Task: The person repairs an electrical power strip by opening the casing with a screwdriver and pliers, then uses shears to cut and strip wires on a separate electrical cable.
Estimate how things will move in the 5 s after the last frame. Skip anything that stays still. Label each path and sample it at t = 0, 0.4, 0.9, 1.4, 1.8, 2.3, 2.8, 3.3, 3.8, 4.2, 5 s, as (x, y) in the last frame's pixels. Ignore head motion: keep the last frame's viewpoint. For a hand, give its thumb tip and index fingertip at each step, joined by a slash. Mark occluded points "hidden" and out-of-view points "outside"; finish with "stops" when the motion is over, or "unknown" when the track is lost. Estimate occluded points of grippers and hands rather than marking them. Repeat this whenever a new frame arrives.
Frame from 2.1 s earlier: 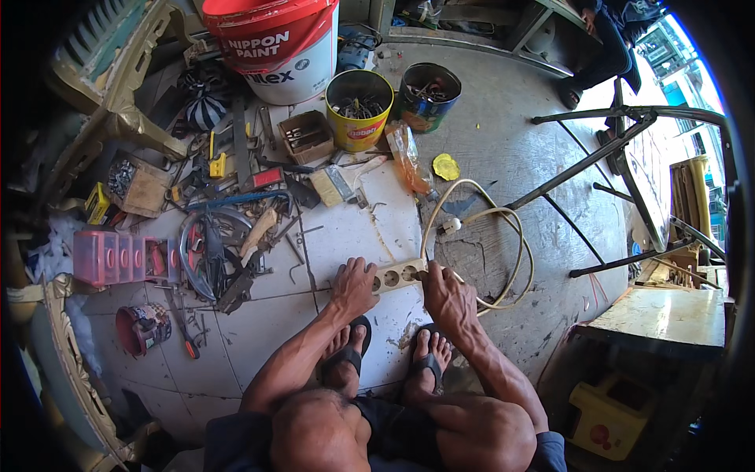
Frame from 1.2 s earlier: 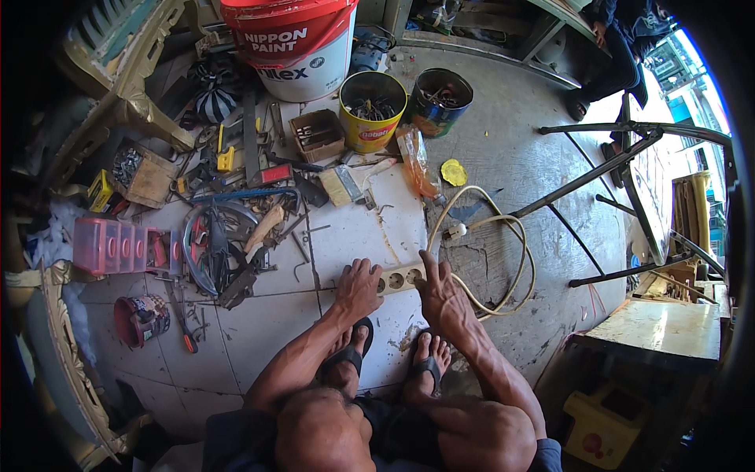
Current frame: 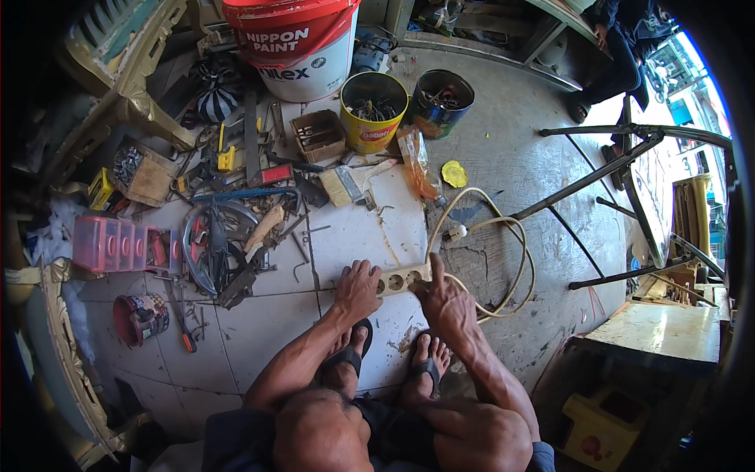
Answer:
cream four-socket power strip cover: (389, 282) (388, 284) (380, 302) (377, 298) (381, 296) (381, 291) (381, 290) (375, 295) (385, 293) (385, 294) (377, 297)
cream power strip base with cord: (390, 288) (390, 290) (382, 308) (378, 303) (381, 301) hidden hidden hidden hidden (387, 299) (379, 303)
black-handled screwdriver: (421, 284) (425, 287) (441, 284) (455, 279) (379, 311) (353, 310) (353, 311) (368, 305) (359, 317) hidden hidden
left hand: (378, 298)/(376, 276) (378, 297)/(376, 276) (373, 316)/(370, 289) (351, 320)/(344, 287) (356, 316)/(349, 290) (359, 315)/(354, 289) (355, 319)/(350, 292) (358, 318)/(352, 291) (356, 317)/(352, 290) (369, 319)/(366, 296) (359, 323)/(353, 303)
right hand: (424, 289)/(425, 261) (433, 298)/(434, 275) (437, 293)/(447, 287) (447, 288)/(461, 280) (378, 317)/(379, 306) (356, 309)/(362, 301) (356, 313)/(364, 304) (367, 304)/(377, 295) (364, 315)/(367, 303) (353, 320)/(337, 301) (334, 343)/(326, 313)

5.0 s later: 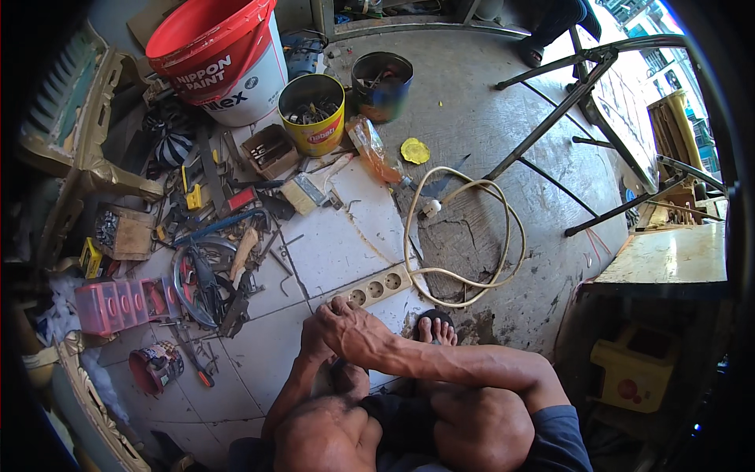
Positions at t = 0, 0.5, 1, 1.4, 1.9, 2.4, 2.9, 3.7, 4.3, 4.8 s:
cream four-socket power strip cover: (366, 293) (366, 292) (363, 291) (367, 291) (337, 265) (295, 299) (296, 298) (298, 296) (290, 305) (295, 302)
black-handled screwdriver: hidden hidden (335, 279) (418, 259) (414, 257) (424, 262) (423, 272) (450, 274) (445, 275) (453, 273)
left hand: (354, 322)/(343, 304) (355, 322)/(344, 307) (348, 323)/(327, 291) (357, 314)/(344, 286) (335, 297)/(308, 275) (298, 320)/(273, 304) (320, 213)/(322, 205) (292, 275)/(290, 272) (296, 307)/(288, 293) (362, 307)/(350, 276)
right hand: (332, 348)/(317, 320) (334, 337)/(321, 314) (347, 306)/(329, 278) (404, 297)/(396, 264) (402, 295)/(396, 267) (422, 275)/(423, 255) (423, 281)/(420, 268) (452, 272)/(446, 261) (439, 284)/(441, 263) (448, 271)/(455, 259)

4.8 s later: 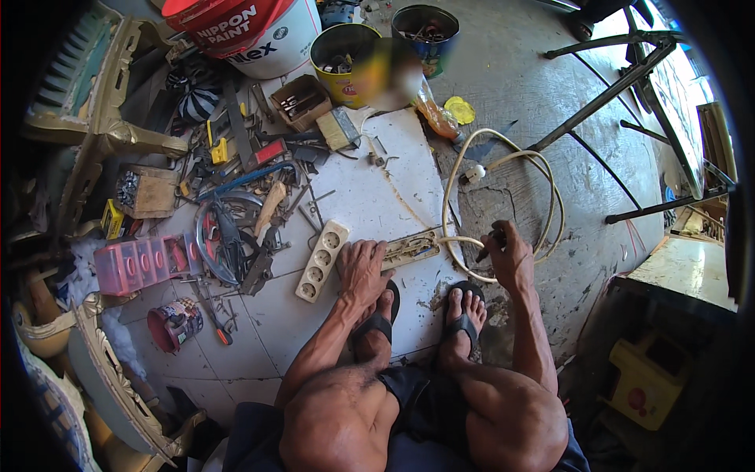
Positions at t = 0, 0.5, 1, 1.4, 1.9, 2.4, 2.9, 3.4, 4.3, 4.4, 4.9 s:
black-handled screwdriver: (491, 244) (455, 234) (442, 230) (440, 230) (422, 231) (426, 239) (429, 246) (429, 245) (438, 248) stops
left hand: (391, 271)/(381, 237) (395, 264)/(388, 234) (396, 263)/(388, 233) (397, 264)/(389, 234) (397, 261)/(389, 231) stops
right hand: (486, 242)/(494, 230) (456, 241)/(463, 225) (440, 237)/(446, 222) (436, 234)/(446, 223) (431, 232)/(429, 222) (417, 239)/(403, 210) (440, 249)/(441, 239) (441, 250)/(439, 235) (436, 261)/(438, 253) (425, 265)/(424, 253) (459, 260)/(448, 248)

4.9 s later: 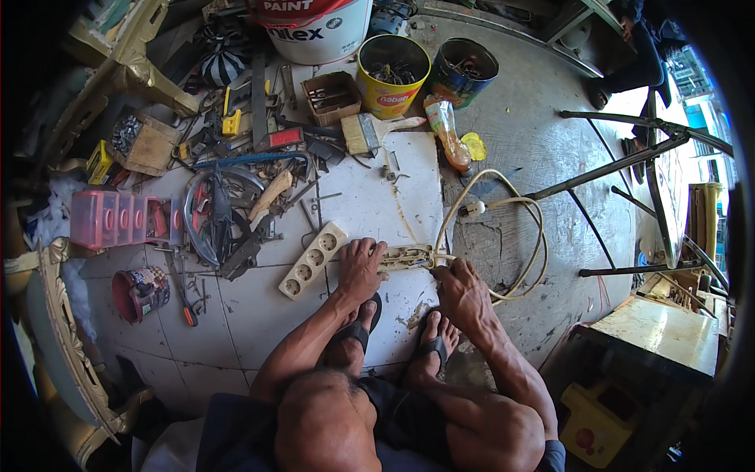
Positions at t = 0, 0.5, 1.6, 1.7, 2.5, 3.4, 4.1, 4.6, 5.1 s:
black-handled screwdriver: (434, 273) (431, 270) (436, 259) (431, 263) (433, 274) (453, 267) (426, 250) (435, 253) (437, 256)
right hand: (447, 285)/(438, 272) (440, 280)/(437, 270) (448, 258)/(438, 254) (447, 259)/(438, 254) (434, 286)/(437, 273) (457, 273)/(458, 267) (435, 252)/(443, 252) (446, 253)/(446, 253) (437, 250)/(442, 249)

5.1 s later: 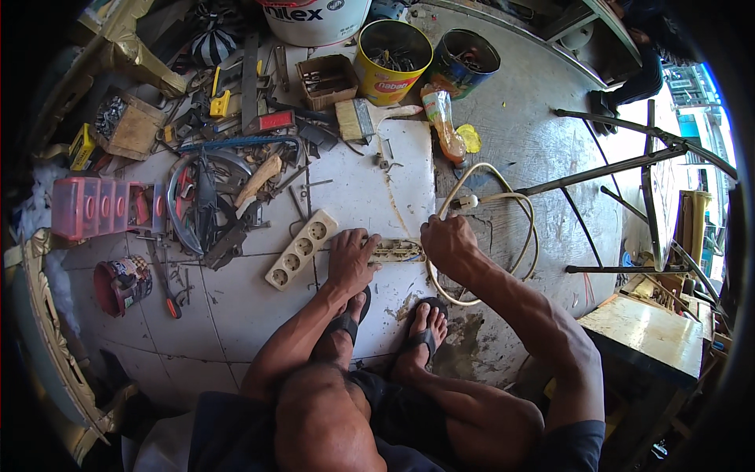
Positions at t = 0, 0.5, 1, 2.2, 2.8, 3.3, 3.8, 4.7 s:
right hand: (432, 241)/(437, 240) (439, 238)/(447, 230) (448, 251)/(452, 255) (444, 257)/(447, 264) (445, 269)/(448, 274) (437, 274)/(441, 277) (439, 264)/(441, 265) (437, 257)/(442, 256)

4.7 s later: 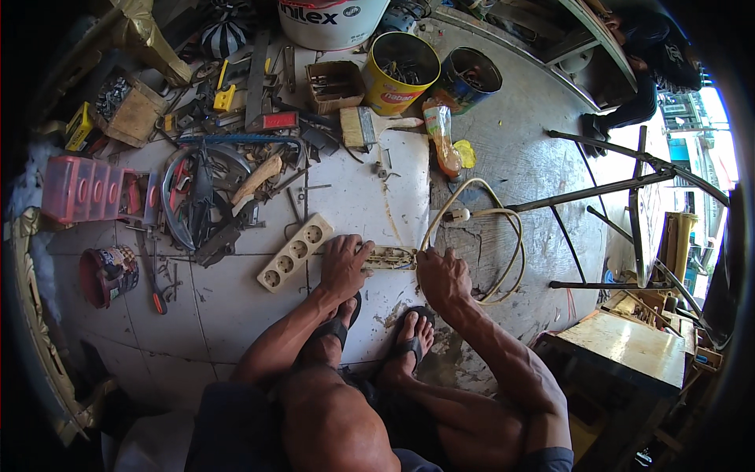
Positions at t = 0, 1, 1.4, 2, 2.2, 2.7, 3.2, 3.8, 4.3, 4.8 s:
black-handled screwdriver: hidden hidden hidden (435, 260) (432, 261) (433, 262) (425, 261) (416, 264) (414, 253) (424, 253)
right hand: (426, 266)/(430, 265) (433, 262)/(439, 264) (434, 266)/(440, 265) (444, 264)/(448, 269) (440, 265)/(446, 271) (439, 265)/(445, 273) (431, 263)/(437, 261) (411, 270)/(421, 267) (407, 260)/(414, 263) (416, 263)/(424, 263)

